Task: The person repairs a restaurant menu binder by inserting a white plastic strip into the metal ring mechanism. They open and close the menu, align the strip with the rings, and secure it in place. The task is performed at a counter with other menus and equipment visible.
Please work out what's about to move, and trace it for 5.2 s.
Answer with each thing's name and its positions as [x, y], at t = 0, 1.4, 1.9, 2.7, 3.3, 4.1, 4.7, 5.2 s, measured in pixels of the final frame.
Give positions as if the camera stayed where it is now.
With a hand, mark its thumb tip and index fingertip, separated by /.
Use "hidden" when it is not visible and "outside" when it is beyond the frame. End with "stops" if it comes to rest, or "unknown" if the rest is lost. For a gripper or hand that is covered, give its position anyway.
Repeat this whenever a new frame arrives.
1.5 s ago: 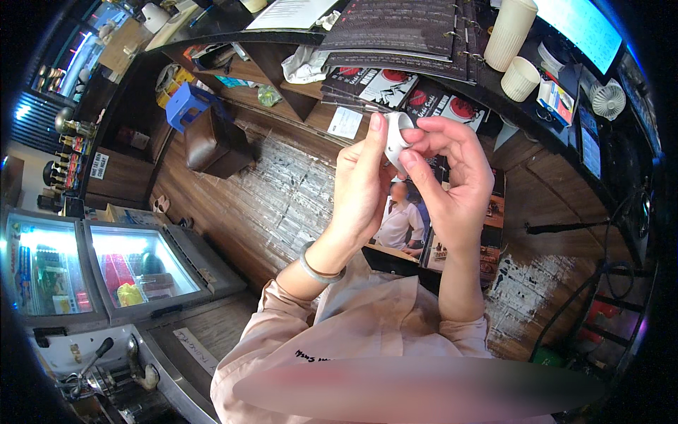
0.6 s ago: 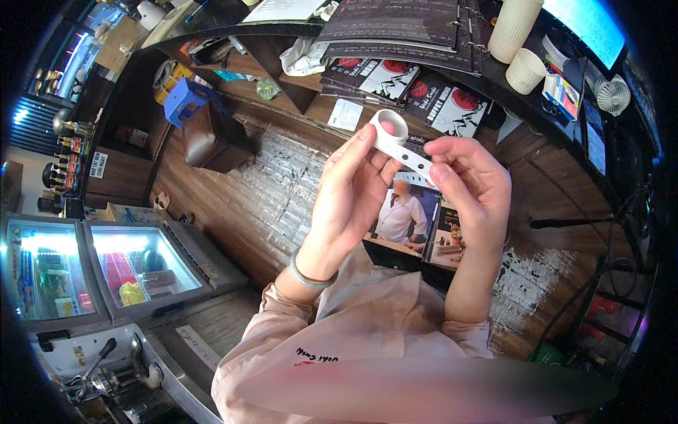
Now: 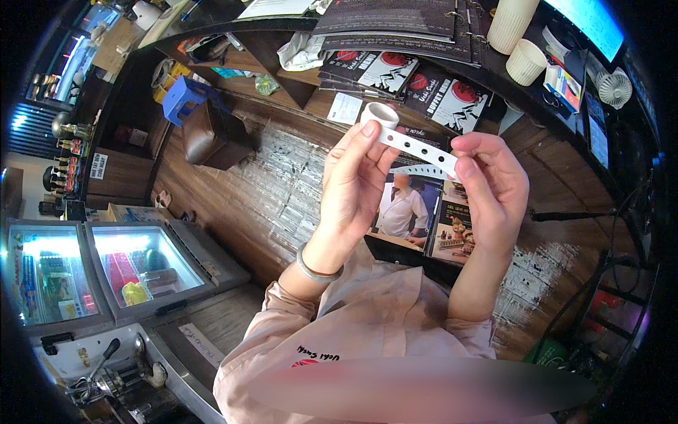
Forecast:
white perforated sticker strip roll: [388, 125] [417, 236] [418, 244] [414, 224] [419, 224] [420, 231] [396, 238] [393, 228]
left hand: [366, 124]/[378, 114] [404, 218]/[413, 230] [407, 236]/[417, 238] [395, 212]/[413, 216] [400, 214]/[413, 216] [412, 226]/[420, 222] [413, 233]/[421, 225] [412, 224]/[414, 217]
right hand: [460, 160]/[455, 140] [418, 246]/[452, 219] [425, 244]/[447, 221] [494, 223]/[458, 213] [483, 221]/[453, 207] [424, 237]/[435, 216] [420, 237]/[434, 216] [423, 232]/[436, 219]

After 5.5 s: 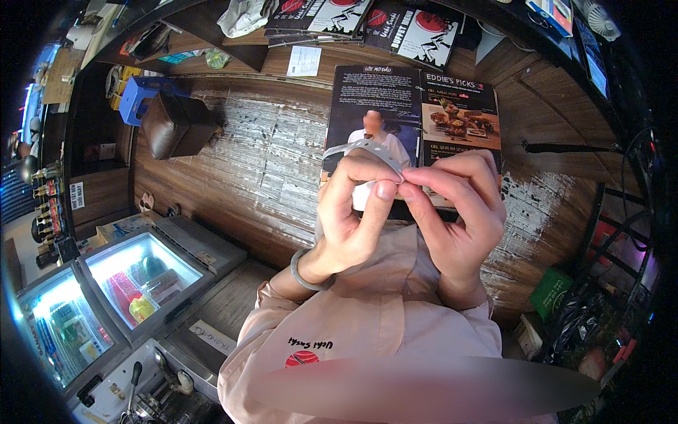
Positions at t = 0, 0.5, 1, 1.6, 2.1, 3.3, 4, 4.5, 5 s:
white perforated sticker strip roll: [363, 194] [362, 193] [366, 190] [368, 184] [344, 144] hidden hidden hidden hidden
open ring-bound menu: [418, 132] [418, 132] [418, 132] [418, 132] [418, 132] [418, 132] [418, 132] [418, 132] [419, 147]
small clear reinforcement sticker: hidden hidden hidden hidden [449, 199] hidden hidden [468, 183] [461, 197]
left hand: [387, 184]/[387, 178] [387, 182]/[387, 176] [394, 176]/[389, 174] [387, 176]/[391, 177] [336, 127]/[345, 131] outside unknown
right hand: [404, 188]/[412, 174] [404, 185]/[414, 178] [406, 180]/[430, 162] [410, 185]/[420, 162] [435, 198]/[469, 176] [506, 173]/[523, 150] [431, 192]/[432, 171] [464, 193]/[471, 169] [458, 208]/[464, 182]

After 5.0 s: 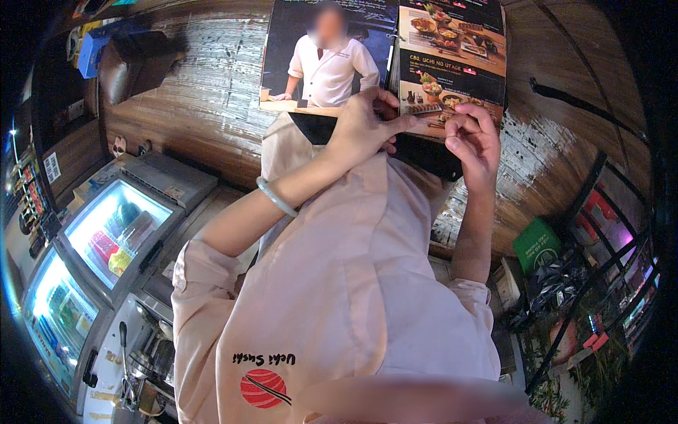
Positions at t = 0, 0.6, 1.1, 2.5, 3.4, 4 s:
small clear reinforcement sticker: [449, 127] [401, 97] [386, 98] [387, 98] hidden hidden
left hand: [409, 121]/[396, 112] [388, 110]/[390, 98] [387, 111]/[392, 94] [389, 111]/[393, 96] [388, 101]/[393, 96] [391, 94]/[394, 99]
right hand: [445, 140]/[455, 108] [406, 102]/[402, 75] [392, 100]/[383, 75] [394, 95]/[390, 69] [476, 107]/[485, 83] [496, 129]/[512, 114]

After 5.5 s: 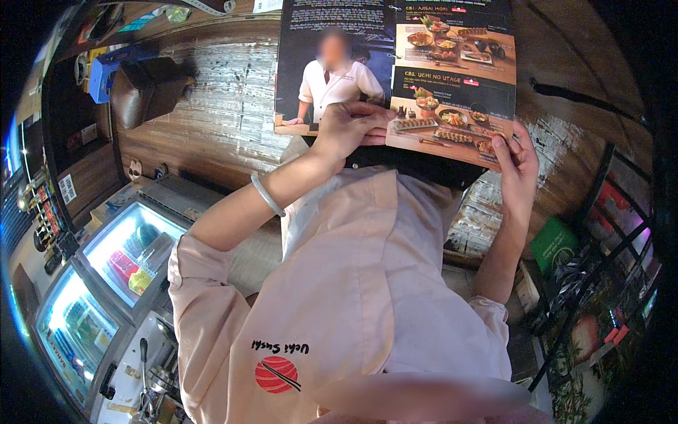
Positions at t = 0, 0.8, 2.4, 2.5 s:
left hand: [382, 113]/[388, 116] [396, 114]/[398, 117] [352, 119]/[359, 112] [352, 119]/[359, 112]
right hand: [497, 137]/[502, 119] [499, 133]/[510, 117] [422, 147]/[427, 111] [423, 145]/[433, 109]

